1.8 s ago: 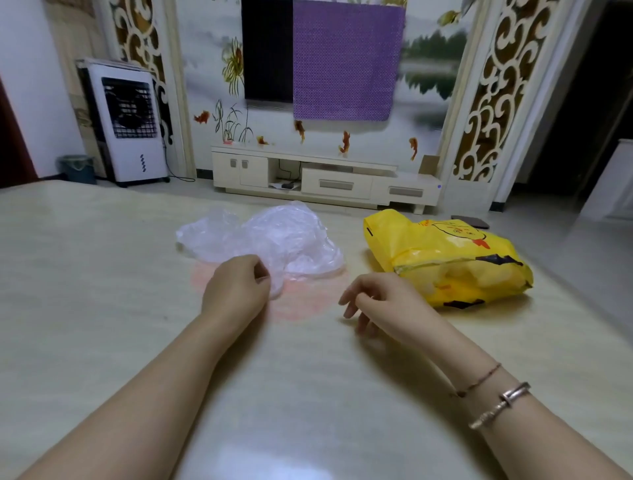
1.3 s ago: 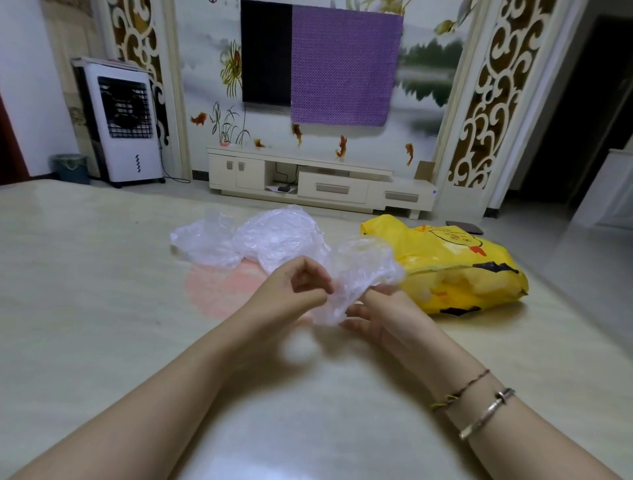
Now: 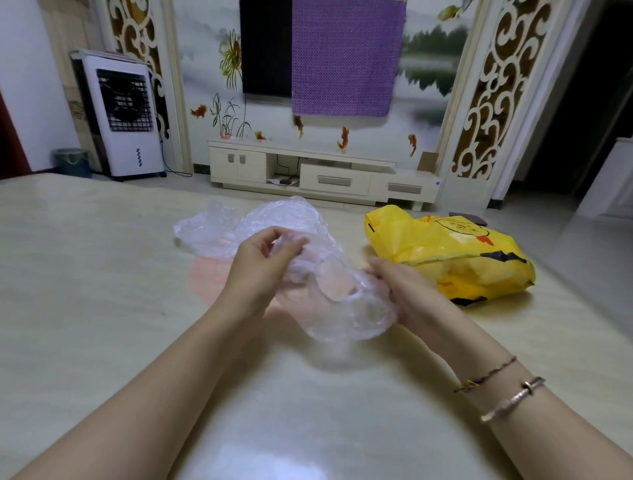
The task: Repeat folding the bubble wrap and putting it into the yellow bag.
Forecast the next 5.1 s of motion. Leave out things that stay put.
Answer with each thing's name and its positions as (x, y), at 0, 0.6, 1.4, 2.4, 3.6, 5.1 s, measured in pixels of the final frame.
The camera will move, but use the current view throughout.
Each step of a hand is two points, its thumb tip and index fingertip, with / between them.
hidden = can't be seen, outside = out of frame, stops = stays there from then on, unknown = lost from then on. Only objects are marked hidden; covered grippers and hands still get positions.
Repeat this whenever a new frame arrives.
translucent plastic wrap: (338, 295) (317, 318) (315, 321) (314, 295) (296, 276) (322, 297)
left hand: (302, 239)/(305, 244) (270, 272)/(262, 262) (321, 317)/(320, 273) (282, 280)/(268, 291) (299, 261)/(291, 248) (310, 300)/(303, 278)
right hand: (362, 261)/(354, 280) (354, 276)/(371, 279) (329, 331)/(332, 274) (354, 284)/(372, 304) (349, 273)/(357, 235) (334, 291)/(343, 282)

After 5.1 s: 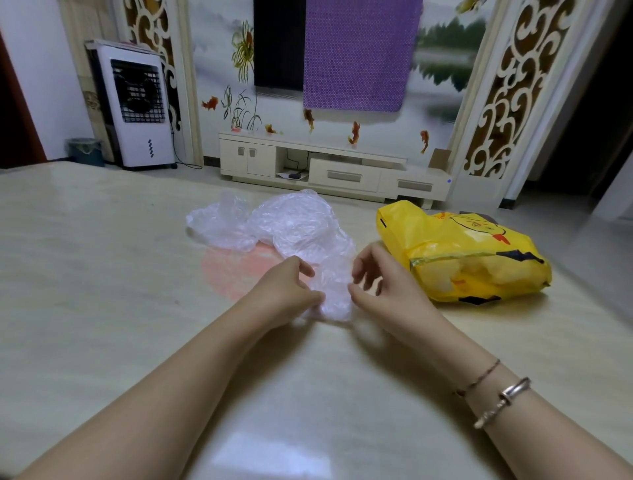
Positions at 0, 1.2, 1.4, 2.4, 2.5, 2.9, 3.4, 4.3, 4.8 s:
translucent plastic wrap: (309, 230) (309, 230) (309, 230) (309, 230) (309, 230) (309, 230) (309, 230) (334, 241) (359, 247)
yellow cartoon bag: (462, 252) (462, 252) (462, 252) (475, 248) (472, 251) (465, 251) (469, 248) (464, 252) (464, 252)
left hand: (322, 293)/(314, 272) (328, 287)/(325, 293) (322, 288)/(322, 291) (419, 267)/(413, 274) (417, 270)/(412, 276) (410, 275)/(404, 281) (400, 274)/(404, 271) (321, 214)/(329, 218) (349, 241)/(348, 240)
right hand: (346, 285)/(355, 276) (350, 283)/(358, 284) (346, 285)/(351, 273) (449, 279)/(437, 272) (431, 273)/(418, 267) (430, 287)/(431, 298) (476, 292)/(430, 263) (369, 280)/(352, 273) (369, 260)/(355, 247)

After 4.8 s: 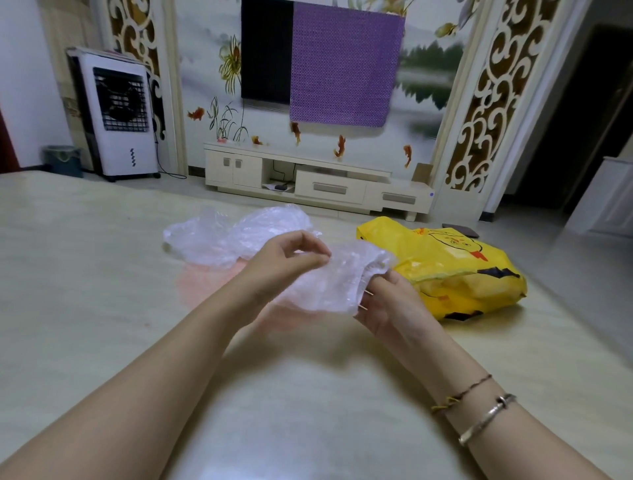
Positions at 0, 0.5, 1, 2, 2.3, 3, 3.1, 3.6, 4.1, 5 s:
translucent plastic wrap: (331, 277) (342, 277) (350, 255) (333, 288) (305, 326) (305, 342) (311, 340) (311, 345) (308, 324) (312, 313)
left hand: (330, 259)/(328, 258) (348, 259)/(337, 263) (307, 233)/(305, 240) (287, 221)/(287, 234) (256, 286)/(243, 287) (305, 354)/(290, 297) (302, 339)/(295, 292) (297, 356)/(292, 333) (261, 308)/(258, 333) (321, 301)/(309, 284)
right hand: (350, 278)/(336, 266) (350, 267)/(349, 268) (391, 251)/(382, 249) (372, 278)/(360, 284) (355, 289)/(360, 291) (323, 350)/(323, 293) (333, 361)/(323, 293) (350, 308)/(342, 319) (340, 311)/(353, 344) (349, 298)/(378, 303)

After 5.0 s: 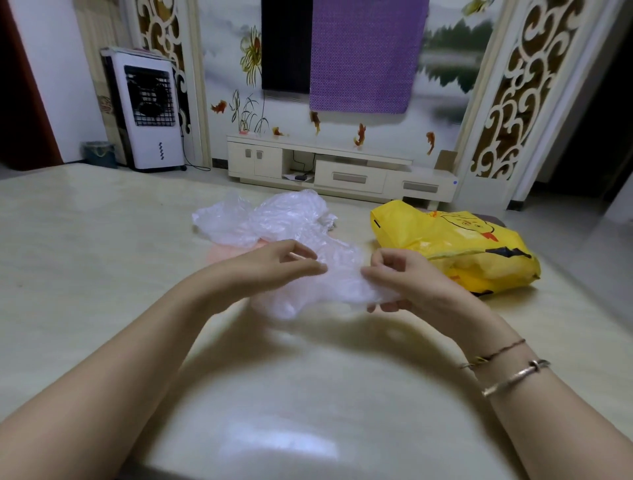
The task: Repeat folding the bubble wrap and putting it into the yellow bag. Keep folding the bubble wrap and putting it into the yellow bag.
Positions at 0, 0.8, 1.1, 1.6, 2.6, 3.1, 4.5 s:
translucent plastic wrap: (324, 284) (317, 287) (326, 307) (324, 289) (324, 291) (320, 293) hidden
left hand: (332, 272)/(322, 260) (302, 272)/(288, 245) (315, 300)/(322, 292) (313, 290)/(306, 274) (313, 293)/(312, 294) (301, 287)/(309, 289) (391, 276)/(396, 273)
right hand: (359, 271)/(385, 275) (341, 307)/(330, 295) (347, 315)/(339, 303) (334, 286)/(352, 283) (331, 285)/(343, 284) (327, 287)/(335, 285) (441, 285)/(414, 258)

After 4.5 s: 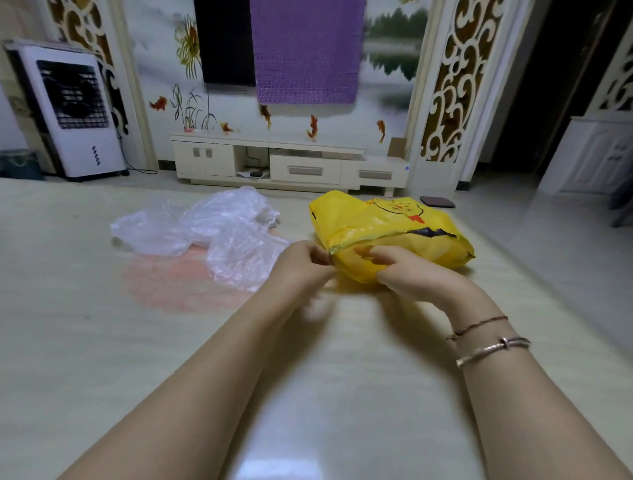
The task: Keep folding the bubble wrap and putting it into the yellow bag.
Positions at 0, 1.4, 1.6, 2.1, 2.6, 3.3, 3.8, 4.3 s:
translucent plastic wrap: (244, 257) (295, 258) (288, 253) (282, 251) (295, 243) (264, 267) (274, 268) (255, 291)
left hand: (329, 269)/(333, 266) (271, 253)/(275, 247) (266, 230)/(276, 260) (274, 239)/(285, 239) (248, 235)/(245, 238) (231, 213)/(222, 226) (204, 207)/(198, 242) (200, 243)/(175, 251)
right hand: (380, 272)/(354, 248) (288, 263)/(288, 253) (287, 253)/(289, 244) (287, 246)/(284, 256) (359, 214)/(356, 218) (280, 237)/(279, 255) (335, 212)/(309, 241) (306, 273)/(302, 247)

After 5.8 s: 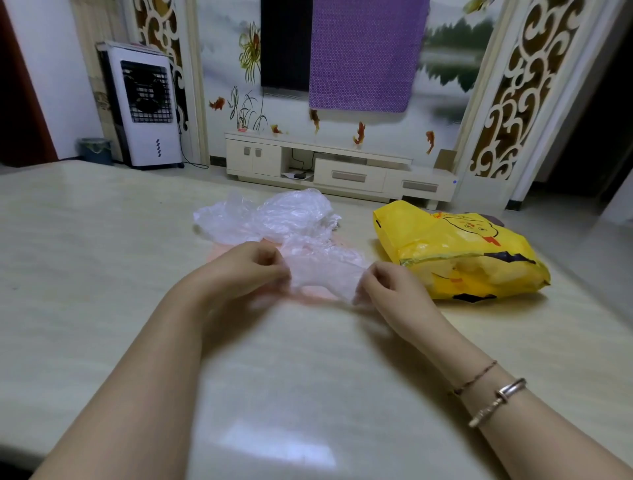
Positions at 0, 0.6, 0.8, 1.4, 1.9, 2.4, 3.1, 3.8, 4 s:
translucent plastic wrap: (322, 270) (322, 281) (322, 285) (323, 264) (331, 288) stops
left hand: (288, 270)/(287, 282) (277, 278)/(272, 268) (300, 258)/(302, 251) (326, 244)/(319, 231) (319, 268)/(321, 246) (340, 261)/(330, 286) (325, 284)/(314, 267) (318, 293)/(323, 299) (310, 286)/(322, 295)
right hand: (365, 276)/(360, 295) (358, 287)/(372, 283) (356, 296)/(364, 299) (376, 253)/(391, 216) (357, 313)/(344, 308) (334, 289)/(355, 271) (342, 318)/(329, 297) (345, 284)/(357, 282) (340, 283)/(352, 278)

